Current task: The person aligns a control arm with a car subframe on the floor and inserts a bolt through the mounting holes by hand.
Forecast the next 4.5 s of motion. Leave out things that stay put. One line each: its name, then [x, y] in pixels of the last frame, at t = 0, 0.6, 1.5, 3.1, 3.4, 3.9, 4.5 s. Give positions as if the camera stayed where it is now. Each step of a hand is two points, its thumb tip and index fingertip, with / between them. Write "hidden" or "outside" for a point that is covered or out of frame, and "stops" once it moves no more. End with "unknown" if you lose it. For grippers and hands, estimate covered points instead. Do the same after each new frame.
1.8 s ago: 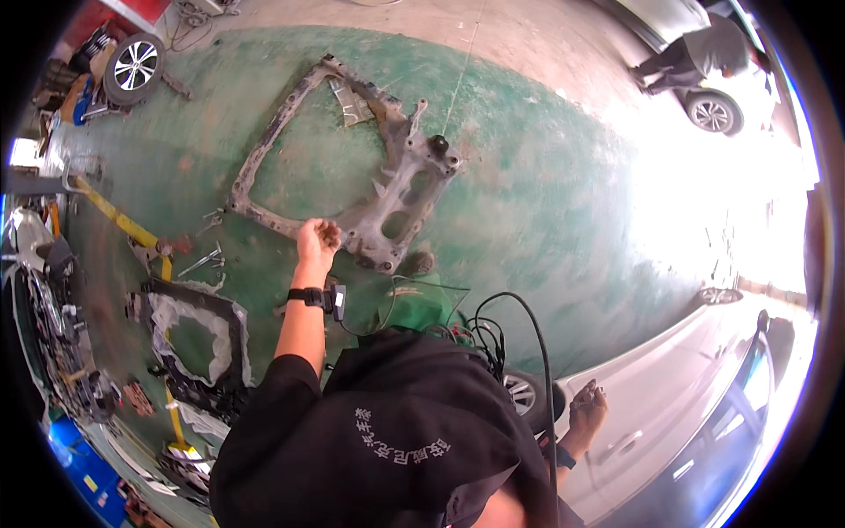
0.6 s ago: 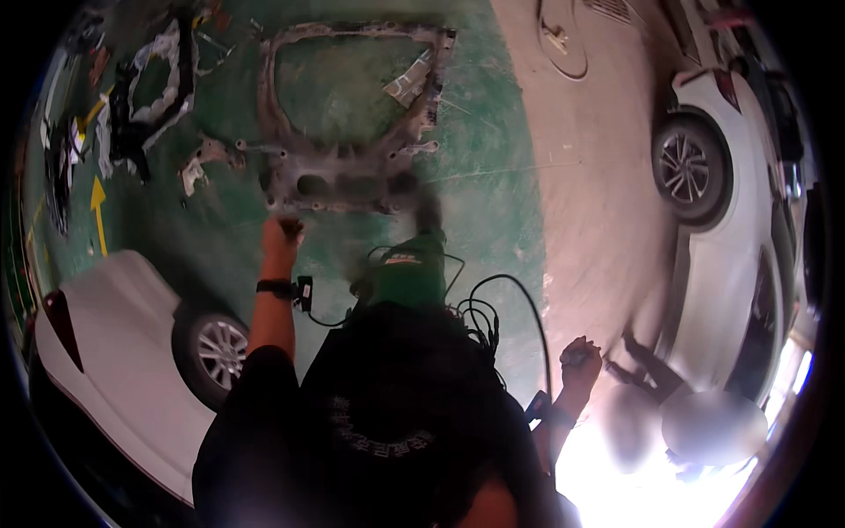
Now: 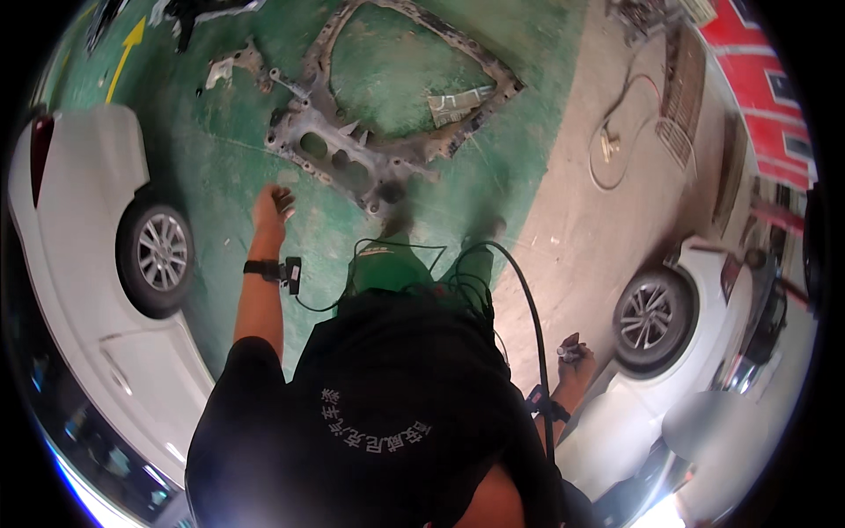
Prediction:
metal socket wrench: [569, 351] [623, 178] [512, 255] [448, 169] [437, 160] [433, 154] [433, 152]
left hand: [273, 186]/[279, 188] [345, 324]/[348, 320] [489, 246]/[502, 237] [450, 171]/[438, 164] [443, 162]/[427, 159] [440, 155]/[417, 155] [437, 151]/[416, 156]
right hand: [581, 345]/[580, 335] [625, 168]/[619, 162] [518, 258]/[502, 251] [425, 141]/[417, 134] [427, 144]/[427, 137] [427, 126]/[425, 125] [428, 129]/[422, 124]

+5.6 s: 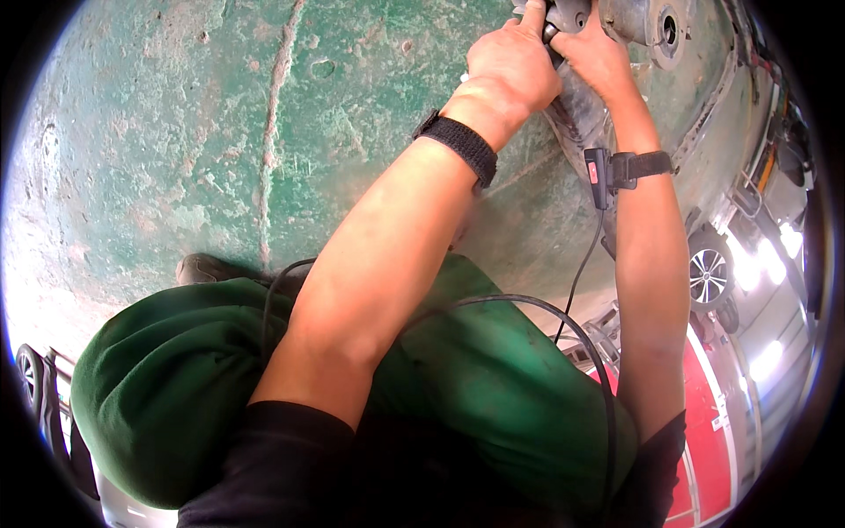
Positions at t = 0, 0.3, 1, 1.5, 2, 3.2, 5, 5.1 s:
metal socket wrench: [531, 50] [522, 58] [521, 56] [486, 71] [437, 70] [440, 68] [520, 65] [512, 66]
left hand: [543, 62]/outside [542, 67]/[527, 3] [545, 63]/[546, 1] [512, 58]/[516, 12] [453, 64]/[460, 27] [444, 73]/[446, 49] [545, 76]/[514, 16] [538, 78]/outside
right hand: [557, 41]/[550, 41] [556, 44]/[546, 40] [567, 43]/[565, 35] [540, 55]/[558, 34] [544, 62]/[549, 6] [593, 14]/[584, 5] [562, 48]/[606, 36] [568, 54]/[598, 42]

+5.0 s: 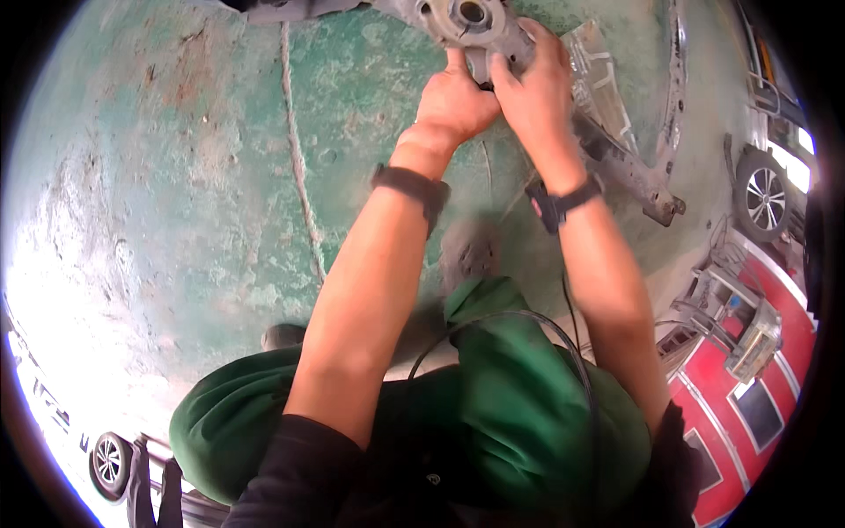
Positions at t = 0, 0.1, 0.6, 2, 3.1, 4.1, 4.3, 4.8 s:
metal socket wrench: [475, 90] [470, 94] [369, 145] [358, 149] [360, 147] [432, 166] [440, 169] [402, 137]
left hand: [497, 89]/[452, 52] [494, 94]/[439, 41] [387, 152]/[355, 97] [375, 153]/[351, 101] [375, 151]/[353, 100] [471, 85]/[451, 33] [495, 87]/[440, 31] [496, 85]/[440, 31]
right hand: [494, 58]/[523, 25] [496, 62]/[515, 36] [433, 63]/[454, 49] [440, 40]/[447, 43] [434, 44]/[451, 54] unknown

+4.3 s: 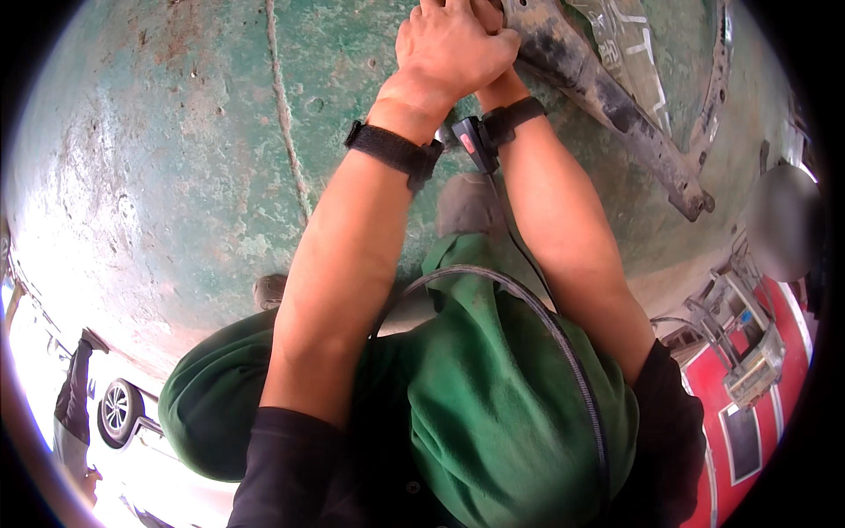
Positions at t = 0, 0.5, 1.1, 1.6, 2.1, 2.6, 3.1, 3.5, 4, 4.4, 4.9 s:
metal socket wrench: [440, 119] [397, 83] [391, 102] [391, 96] [463, 88] [397, 89] [436, 77] [436, 78] [468, 89] [465, 89] [400, 91]
left hand: [506, 32]/outside [507, 30]/outside [495, 45]/outside [486, 36]/outside [495, 19]/outside [488, 27]/outside [459, 82]/[426, 18] [455, 87]/[419, 27] [481, 40]/outside [486, 41]/outside [476, 30]/outside

